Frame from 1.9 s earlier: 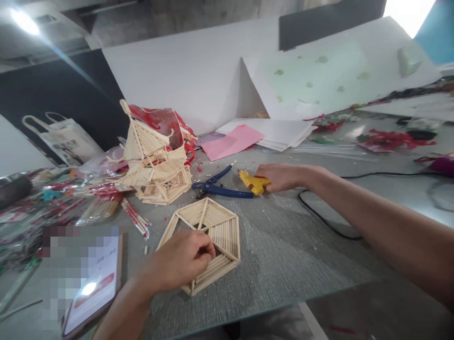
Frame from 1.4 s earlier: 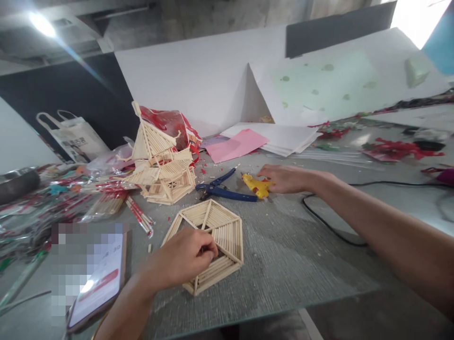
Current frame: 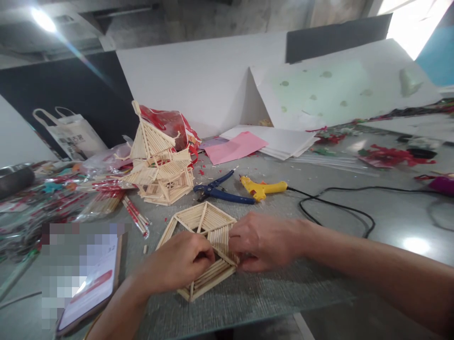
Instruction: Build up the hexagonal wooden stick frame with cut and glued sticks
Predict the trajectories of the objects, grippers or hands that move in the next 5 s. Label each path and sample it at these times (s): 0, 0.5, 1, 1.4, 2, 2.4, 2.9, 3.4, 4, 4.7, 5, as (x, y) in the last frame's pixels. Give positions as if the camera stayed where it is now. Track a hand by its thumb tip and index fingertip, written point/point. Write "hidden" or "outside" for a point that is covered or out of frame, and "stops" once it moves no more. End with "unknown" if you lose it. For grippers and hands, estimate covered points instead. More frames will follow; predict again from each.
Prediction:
blue-handled cutters: (217, 190) (217, 190) (217, 190) (217, 190) (217, 190) (217, 190) (217, 190) (214, 189) (217, 182) (220, 173) (220, 173)
thin wooden stick: hidden hidden hidden hidden hidden hidden (172, 195) (175, 196) (181, 191) (176, 194) (194, 205)
left hand: (207, 260)/(215, 268) (207, 256)/(205, 265) (203, 265)/(205, 273) (200, 229)/(200, 237) (148, 210)/(150, 213) (155, 203)/(158, 204) (166, 202)/(170, 203) (169, 203)/(174, 203) (167, 202)/(171, 202) (168, 201)/(171, 199) (194, 207)/(196, 210)
right hand: (239, 269)/(244, 259) (234, 259)/(243, 249) (234, 272)/(239, 261) (234, 274)/(237, 263) (226, 259)/(234, 251) (243, 168)/(244, 171) (232, 171)/(231, 168) (227, 176)/(220, 178) unknown

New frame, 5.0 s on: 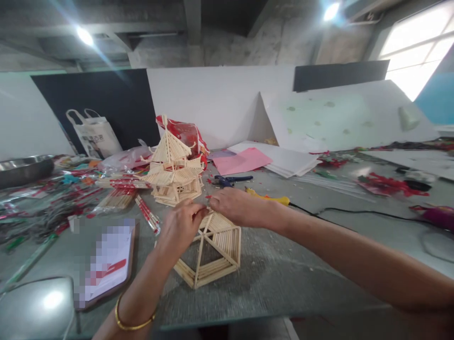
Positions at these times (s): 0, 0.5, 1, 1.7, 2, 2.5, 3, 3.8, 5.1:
thin wooden stick: (205, 208) hidden hidden (210, 210) (202, 200) (190, 203) (190, 201) (191, 199) (212, 219)
left hand: (206, 209)/(206, 213) (205, 221)/(206, 224) (219, 250)/(220, 253) (210, 217)/(209, 219) (203, 207)/(200, 208) (193, 197)/(191, 198) (193, 198)/(192, 199) (194, 198)/(192, 198) (212, 228)/(211, 231)
right hand: (218, 208)/(213, 209) (218, 191)/(217, 194) (238, 217)/(241, 220) (226, 199)/(224, 200) (219, 196)/(219, 200) (216, 257)/(216, 262) (213, 255)/(213, 257) (212, 257)/(214, 260) (223, 217)/(215, 216)

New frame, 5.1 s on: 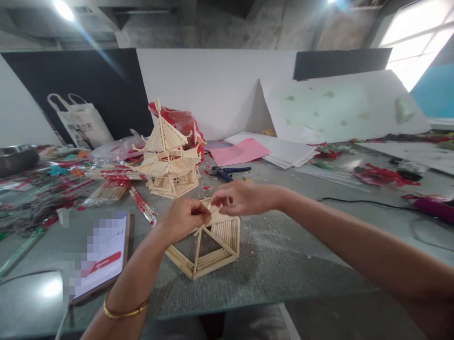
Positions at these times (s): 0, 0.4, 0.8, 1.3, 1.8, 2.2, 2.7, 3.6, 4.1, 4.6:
blue-handled cutters: (227, 173) (227, 173) (227, 173) (227, 173) (227, 173) (227, 173) (227, 173) (230, 175) (226, 175) (230, 153)
thin wooden stick: (211, 211) (219, 224) (218, 240) (219, 241) (219, 242) (219, 242) (222, 234) (215, 203) (208, 194) (204, 189)
left hand: (211, 219)/(210, 222) (216, 237)/(216, 240) (214, 245)/(216, 249) (214, 245)/(215, 249) (214, 246)/(215, 250) (213, 246)/(215, 250) (217, 236)/(217, 241) (212, 209)/(210, 214) (204, 199)/(204, 204) (201, 196)/(200, 199)
right hand: (223, 208)/(214, 208) (229, 228)/(230, 231) (228, 238)/(231, 239) (228, 239)/(232, 243) (228, 239)/(231, 243) (227, 241)/(230, 244) (230, 236)/(233, 238) (235, 181)/(243, 171) (229, 182)/(233, 180) (236, 158)/(245, 163)

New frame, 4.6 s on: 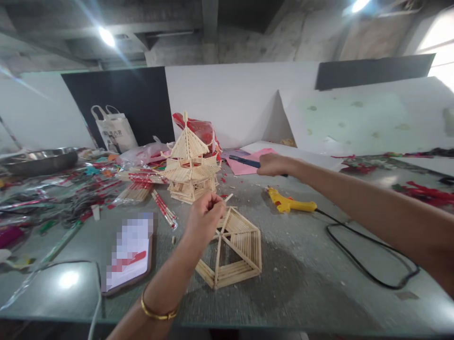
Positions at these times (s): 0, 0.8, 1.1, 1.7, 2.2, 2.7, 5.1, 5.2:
blue-handled cutters: (250, 163) (259, 217) (258, 215) (258, 217) (255, 216) (256, 213) hidden (225, 190)
left hand: (224, 204)/(223, 208) (223, 201)/(222, 206) (221, 201)/(220, 204) (221, 203)/(220, 198) (222, 204)/(221, 195) (222, 203)/(220, 194) (210, 193)/(209, 193) (209, 194)/(208, 194)
right hand: (256, 168)/(265, 174) (271, 236)/(271, 232) (268, 235)/(270, 233) (270, 235)/(270, 233) (272, 235)/(271, 235) (273, 230)/(273, 232) unknown

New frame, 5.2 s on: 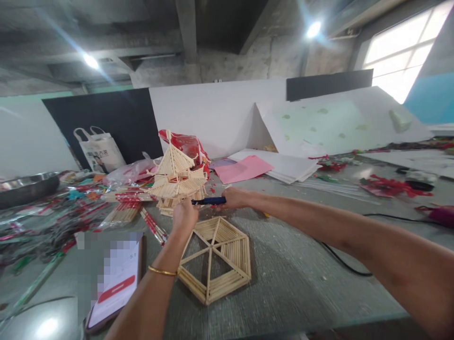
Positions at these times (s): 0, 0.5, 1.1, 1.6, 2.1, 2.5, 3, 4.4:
blue-handled cutters: (211, 201) (217, 206) (231, 203) stops
thin wooden stick: hidden (207, 211) (224, 239) (226, 254) hidden hidden hidden hidden
left hand: (198, 206)/(197, 207) (210, 215)/(207, 216) (227, 243)/(223, 238) (225, 259)/(222, 261) (220, 275)/(222, 284) stops
right hand: (216, 213)/(227, 207) (219, 218)/(226, 206) (229, 220)/(223, 218) (233, 250)/(230, 254) (236, 247)/(236, 247) (237, 247)/(238, 250) (238, 246)/(241, 250) unknown

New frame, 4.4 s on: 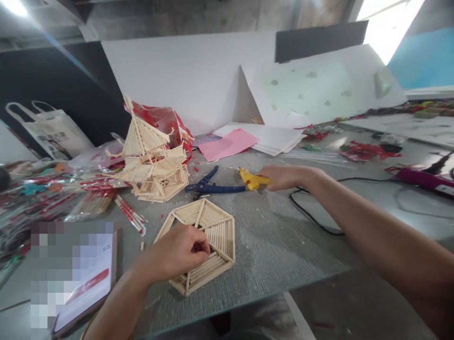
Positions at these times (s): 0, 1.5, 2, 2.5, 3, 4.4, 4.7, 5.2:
yellow hot glue gun: hidden (243, 204) (244, 204) (244, 204) (243, 207) (239, 216) stops
left hand: (204, 254)/(208, 263) (196, 192)/(196, 191) (196, 192)/(198, 191) (196, 193)/(198, 192) (196, 193)/(196, 191) (187, 186)/(185, 188) stops

